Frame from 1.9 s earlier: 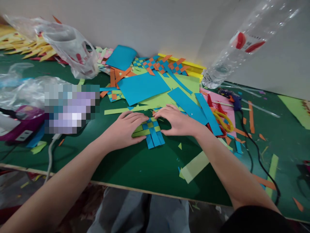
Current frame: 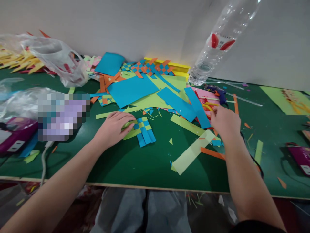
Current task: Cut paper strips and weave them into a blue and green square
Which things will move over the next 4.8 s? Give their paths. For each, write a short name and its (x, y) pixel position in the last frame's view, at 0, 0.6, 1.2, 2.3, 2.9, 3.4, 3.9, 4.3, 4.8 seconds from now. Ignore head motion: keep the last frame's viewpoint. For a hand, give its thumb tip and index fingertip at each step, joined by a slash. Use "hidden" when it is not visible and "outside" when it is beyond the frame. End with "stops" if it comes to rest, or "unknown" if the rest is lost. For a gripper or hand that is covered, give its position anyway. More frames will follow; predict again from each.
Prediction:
scissors with red and yellow handles: (206, 107) (208, 101) (170, 122) (167, 124) (169, 127) (171, 128) (169, 123) (171, 125) (181, 113)
left hand: (133, 124)/(135, 121) (131, 121)/(134, 117) (130, 122)/(139, 121) (128, 124)/(141, 125) (129, 124)/(140, 125) (129, 124)/(140, 124) (129, 124)/(140, 124) (130, 124)/(141, 124) (130, 121)/(137, 117)
right hand: (211, 112)/(213, 112) (217, 105)/(213, 105) (179, 127)/(176, 118) (180, 124)/(171, 116) (185, 123)/(174, 119) (187, 124)/(176, 119) (184, 123)/(174, 117) (188, 121)/(177, 118) (188, 119)/(189, 109)

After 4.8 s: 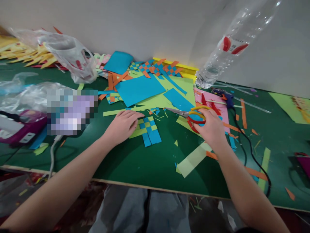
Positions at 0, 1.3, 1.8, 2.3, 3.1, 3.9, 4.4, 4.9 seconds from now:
left hand: (137, 121)/(144, 117) (148, 141)/(152, 123) (139, 136)/(141, 128) (139, 133)/(142, 129) (141, 134)/(145, 127) (140, 133)/(144, 129) (143, 133)/(147, 129) (143, 130)/(150, 128)
right hand: (195, 122)/(196, 112) (164, 144)/(157, 132) (164, 144)/(159, 129) (164, 145)/(159, 132) (152, 166)/(145, 148) (153, 165)/(147, 148) (153, 165)/(149, 149) (155, 165)/(154, 153)

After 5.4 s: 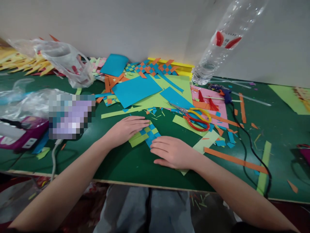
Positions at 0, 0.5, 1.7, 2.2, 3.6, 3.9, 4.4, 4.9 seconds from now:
blue and green woven paper square: (148, 135) (148, 135) (147, 135) (148, 135) (146, 134) (147, 133) (154, 134) (157, 131)
left hand: (142, 129)/(150, 126) (142, 130)/(149, 126) (144, 139)/(150, 126) (144, 137)/(153, 125) (131, 124)/(144, 119) (133, 126)/(147, 122) (140, 132)/(145, 130) (142, 136)/(146, 132)
right hand: (154, 164)/(152, 153) (153, 157)/(150, 151) (154, 158)/(148, 143) (154, 157)/(148, 143) (160, 155)/(155, 149) (159, 162)/(150, 154) (166, 145)/(163, 139) (166, 142)/(161, 128)

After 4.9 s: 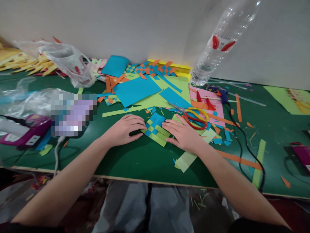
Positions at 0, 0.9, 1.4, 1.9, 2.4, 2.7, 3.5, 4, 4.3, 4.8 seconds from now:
blue and green woven paper square: (156, 129) (155, 129) (155, 129) (154, 130) (152, 131) (152, 129) (149, 125) stops
left hand: (142, 133)/(146, 130) (144, 131)/(147, 130) (144, 133)/(148, 126) (144, 134)/(148, 126) (144, 132)/(145, 129) (144, 131)/(148, 123) (146, 136)/(151, 126) (148, 135)/(151, 130) stops
right hand: (165, 139)/(161, 127) (166, 137)/(161, 133) (167, 135)/(162, 132) (163, 145)/(158, 134) (164, 142)/(158, 137) (164, 137)/(159, 134) (175, 123)/(175, 122) (219, 94)/(210, 98) (224, 94)/(228, 91) (223, 94)/(228, 95)

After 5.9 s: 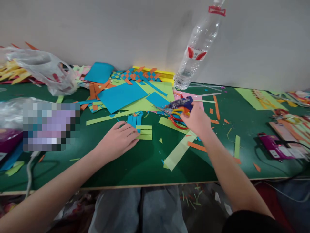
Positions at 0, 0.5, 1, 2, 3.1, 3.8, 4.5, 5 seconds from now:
dark blue hot glue gun: (181, 105) (174, 113) (173, 113) (173, 116) (156, 120) (150, 120) (148, 121) (147, 121)
left hand: (137, 139)/(138, 137) (146, 140)/(145, 136) (145, 138)/(146, 138) (147, 138)/(146, 135) (130, 123)/(130, 116) (130, 121)/(129, 122) stops
right hand: (182, 114)/(190, 105) (175, 121)/(183, 112) (174, 123)/(182, 116) (175, 125)/(183, 117) (164, 130)/(169, 120) (161, 129)/(163, 122) stops

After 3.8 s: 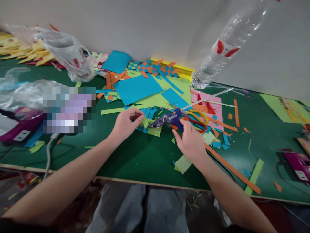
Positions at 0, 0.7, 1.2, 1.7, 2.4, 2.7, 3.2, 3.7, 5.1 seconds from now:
dark blue hot glue gun: (171, 120) (170, 121) (170, 121) (174, 120) (193, 113) (213, 105) (236, 112) (242, 110) (225, 98)
left hand: (144, 117)/(143, 117) (143, 116)/(142, 117) (143, 116)/(142, 117) (143, 116)/(142, 117) (148, 119)/(149, 123) (146, 117)/(146, 122) (147, 119)/(146, 124) (148, 120)/(147, 125) (149, 123)/(148, 128)
right hand: (175, 129)/(178, 122) (176, 130)/(177, 122) (178, 130)/(179, 121) (177, 130)/(183, 121) (194, 124)/(203, 113) (209, 116)/(223, 109) (231, 118)/(244, 119) (234, 116)/(249, 118) (226, 106)/(229, 102)

